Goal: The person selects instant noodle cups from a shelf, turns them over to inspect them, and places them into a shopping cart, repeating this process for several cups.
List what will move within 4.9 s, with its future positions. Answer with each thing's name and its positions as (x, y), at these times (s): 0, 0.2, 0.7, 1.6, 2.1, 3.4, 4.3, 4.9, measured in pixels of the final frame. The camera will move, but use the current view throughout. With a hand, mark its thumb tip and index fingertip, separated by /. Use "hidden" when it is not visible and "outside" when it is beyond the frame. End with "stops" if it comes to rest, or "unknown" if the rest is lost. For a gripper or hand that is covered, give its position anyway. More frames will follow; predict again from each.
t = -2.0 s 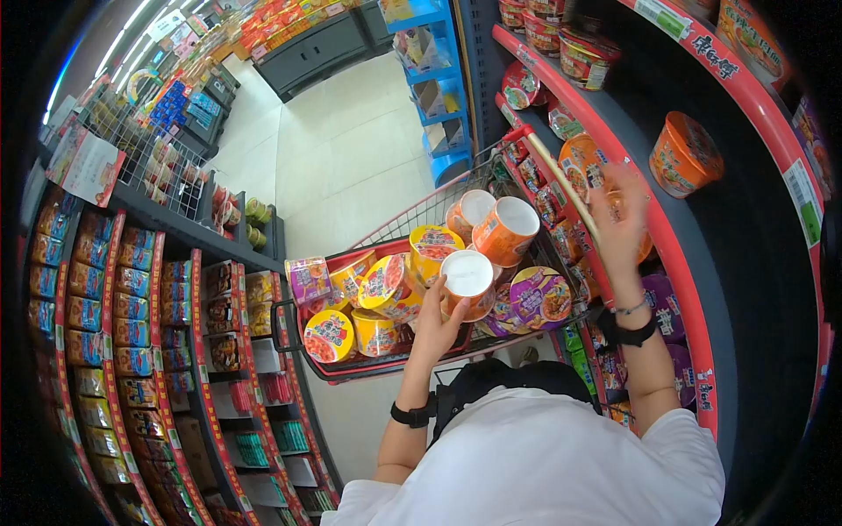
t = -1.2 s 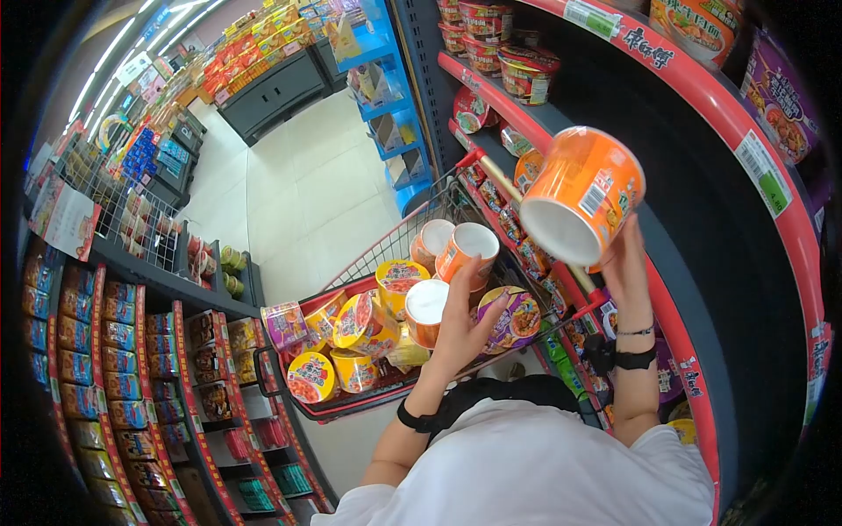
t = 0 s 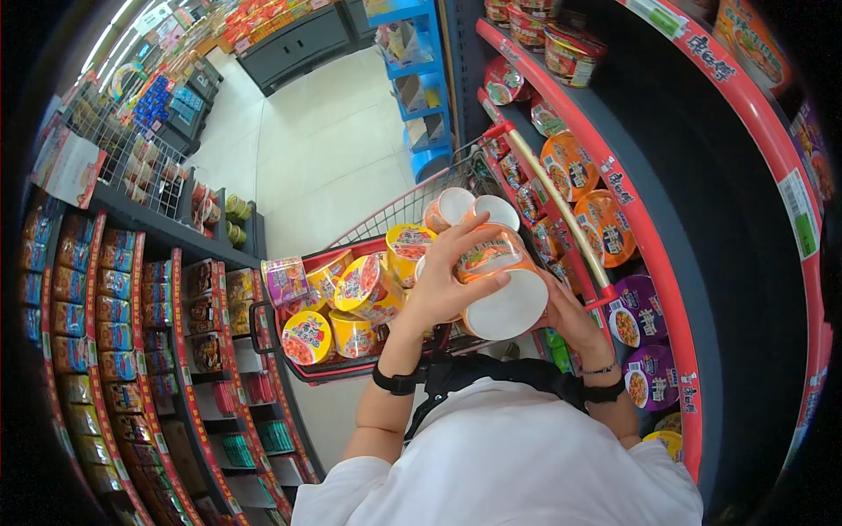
orange instant noodle cup: (500, 280) (497, 284) (509, 262) (560, 291) (423, 206) (294, 262) (279, 224) (279, 224)
red-trimmed shopping cart: (421, 276) (421, 276) (421, 276) (423, 272) (417, 254) (397, 230) (400, 211) (387, 182)
left hand: (501, 280)/(495, 233) (500, 306)/(488, 234) (509, 303)/(467, 229) (542, 327)/(544, 266) (438, 235)/(392, 192) (316, 266)/(275, 281) (462, 152)/(438, 124) (484, 158)/(483, 134)
right hand: (549, 275)/(525, 264) (546, 270)/(518, 262) (529, 296)/(552, 235) (589, 317)/(598, 314) (562, 282)/(568, 281) (541, 253)/(544, 253) (521, 231)/(534, 226) (506, 210)/(524, 218)

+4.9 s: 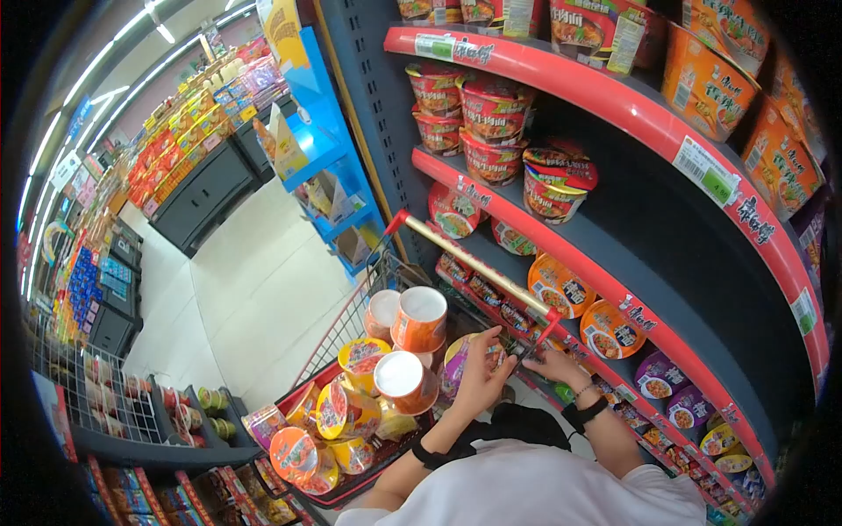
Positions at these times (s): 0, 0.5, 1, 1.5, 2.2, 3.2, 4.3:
red instant noodle cup: (556, 183) (557, 181) (538, 284) (522, 299) (522, 320) stops
red instant noodle cup: (496, 110) (496, 110) (496, 110) (496, 110) (496, 110) (482, 242) (477, 279)
left hand: (513, 358)/(499, 329) (528, 332)/(514, 301) (504, 322)/(471, 276) (483, 305)/(483, 296) (513, 283)/(495, 258) (438, 270)/(439, 247) (462, 274)/(450, 271)
right hand: (527, 367)/(541, 361) (554, 205)/(576, 171) (590, 260)/(548, 261) (537, 320)/(547, 288) (544, 212)/(559, 169) (519, 222)/(514, 230) (512, 162)/(520, 133)

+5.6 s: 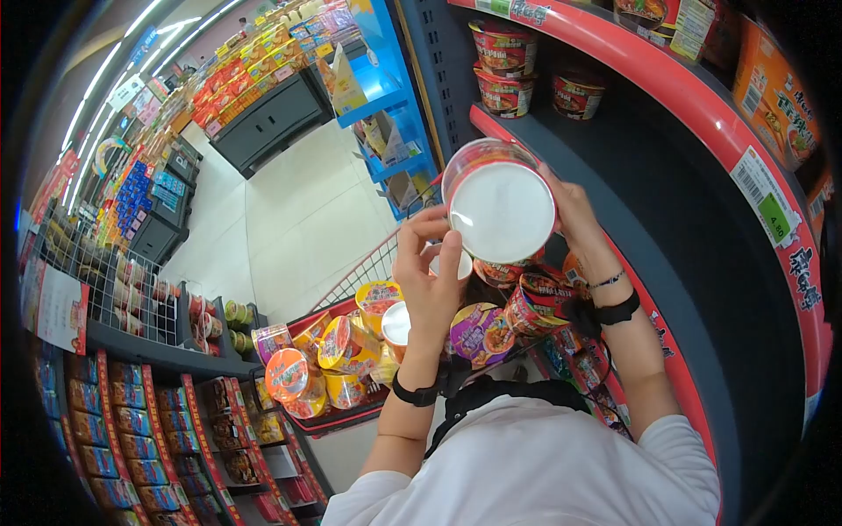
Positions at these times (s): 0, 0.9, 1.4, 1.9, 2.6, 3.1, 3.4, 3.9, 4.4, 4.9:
red instant noodle cup: (497, 201) (458, 181) (456, 200) (457, 197) (449, 189) (441, 181) (435, 175) stops
red instant noodle cup: (504, 47) (504, 47) (504, 47) (504, 47) (448, 164) (419, 195) (439, 216) (447, 229) stops
red instant noodle cup: (504, 93) (504, 93) (504, 93) (504, 93) (504, 93) (504, 93) (504, 93) (504, 93) (504, 81) (458, 177)
left hand: (454, 232)/(446, 222) (435, 215)/(423, 201) (443, 230)/(435, 209) (446, 215)/(435, 191) (415, 202)/(404, 175) (371, 220)/(380, 198) (399, 229)/(409, 223) (421, 233)/(405, 225) (459, 235)/(447, 212) (454, 230)/(401, 191)
right hand: (544, 167)/(524, 194) (464, 144)/(482, 158) (474, 204)/(479, 200) (504, 75)/(537, 46) (489, 137)/(479, 150) (460, 180)/(455, 174) (466, 240)/(461, 192) (479, 188)/(482, 164) (514, 90)/(525, 71) (514, 144)/(495, 174)

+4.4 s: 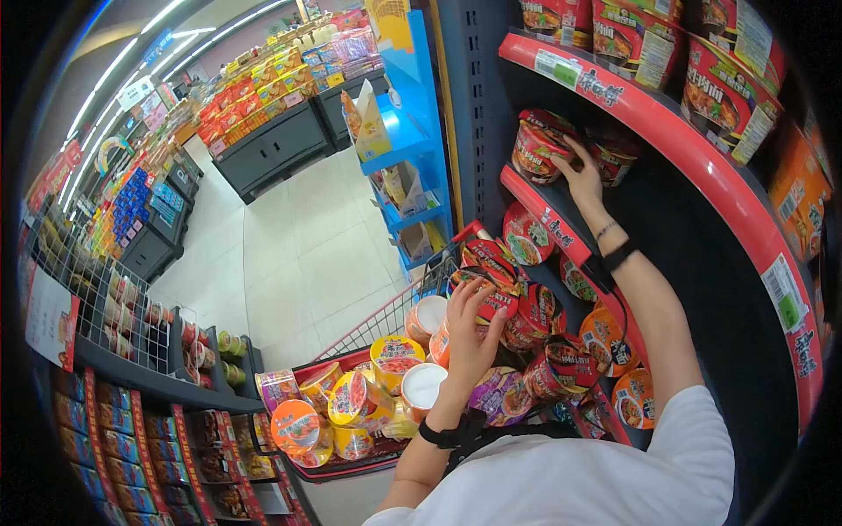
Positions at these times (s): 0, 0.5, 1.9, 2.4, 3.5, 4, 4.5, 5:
red instant noodle cup: (542, 146) (514, 260) (529, 304) (529, 301) (502, 379) (531, 390) stops
red instant noodle cup: (613, 158) (613, 158) (613, 158) (613, 158) (613, 158) (605, 158) (569, 177) (523, 319)
left hand: (500, 311)/(490, 288) (507, 314)/(457, 271) (489, 333)/(476, 295) (481, 328)/(472, 290) (480, 401)/(462, 372) (547, 376)/(544, 338) (537, 357)/(530, 317) (495, 359)/(469, 301)
right hand: (553, 157)/(563, 137) (564, 225)/(538, 251) (568, 275)/(514, 277) (564, 277)/(516, 280) (527, 400)/(506, 374) (598, 160)/(616, 139) (608, 174)/(598, 172) (565, 279)/(548, 312)

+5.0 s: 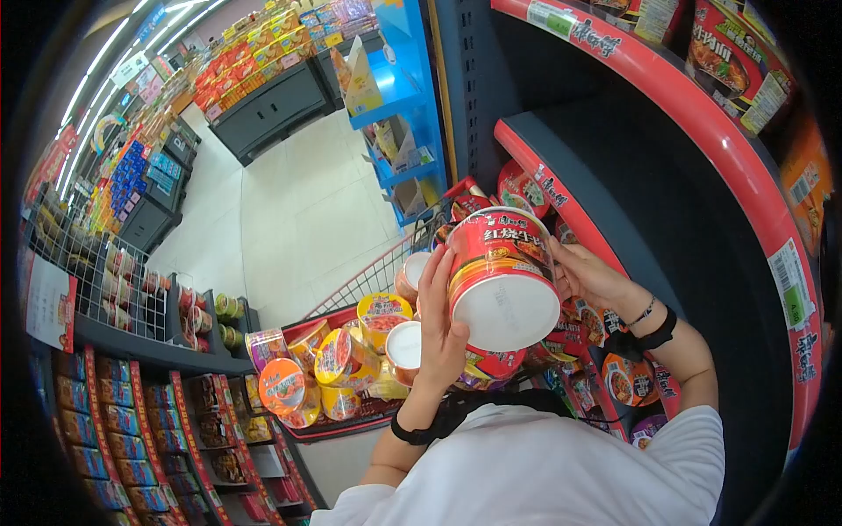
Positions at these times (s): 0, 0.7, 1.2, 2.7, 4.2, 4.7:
red instant noodle cup: (469, 250) (469, 250) (469, 250) (469, 250) (437, 249) (446, 254)
red instant noodle cup: (503, 277) (529, 286) (531, 288) (537, 287) (563, 232) (554, 230)
left hand: (468, 319)/(446, 255) (521, 344)/(462, 281) (526, 344)/(469, 284) (528, 346)/(477, 282) (379, 249)/(407, 240) unknown
right hand: (553, 238)/(534, 272) (564, 228)/(564, 267) (560, 235)/(553, 264) (557, 233)/(549, 260) (610, 200)/(570, 205) (601, 199)/(560, 211)

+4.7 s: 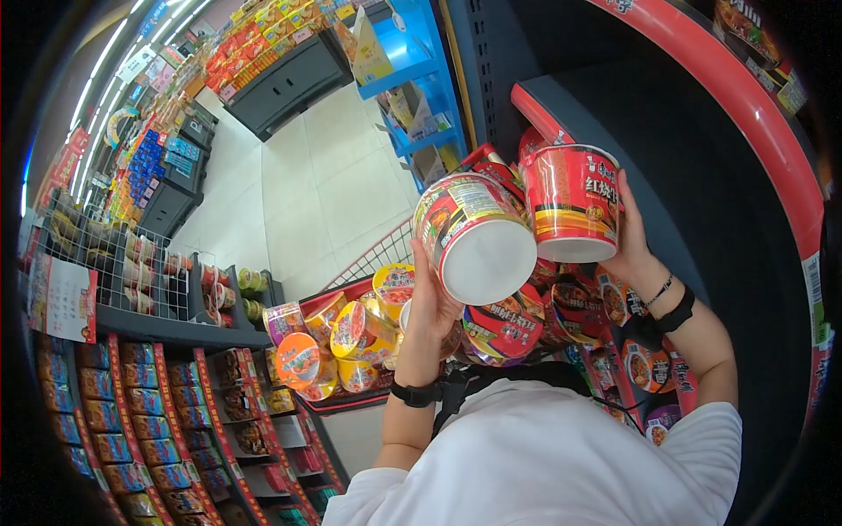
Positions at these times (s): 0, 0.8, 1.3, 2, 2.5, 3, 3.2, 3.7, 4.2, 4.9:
red instant noodle cup: (459, 227) (474, 237) (461, 221) (485, 199) (462, 221) (467, 230) (467, 213) (498, 231) (527, 198) (627, 117)
red instant noodle cup: (572, 204) (569, 206) (564, 202) (583, 78) (555, 66) stops
right hand: (625, 171)/(580, 183) (620, 171)/(571, 183) (615, 179)/(584, 179) (572, 89)/(623, 78) (549, 72)/(590, 55) (562, 76)/(589, 52) (538, 133)/(544, 95) (525, 209)/(526, 170) (574, 231)/(578, 136) (614, 150)/(655, 124)

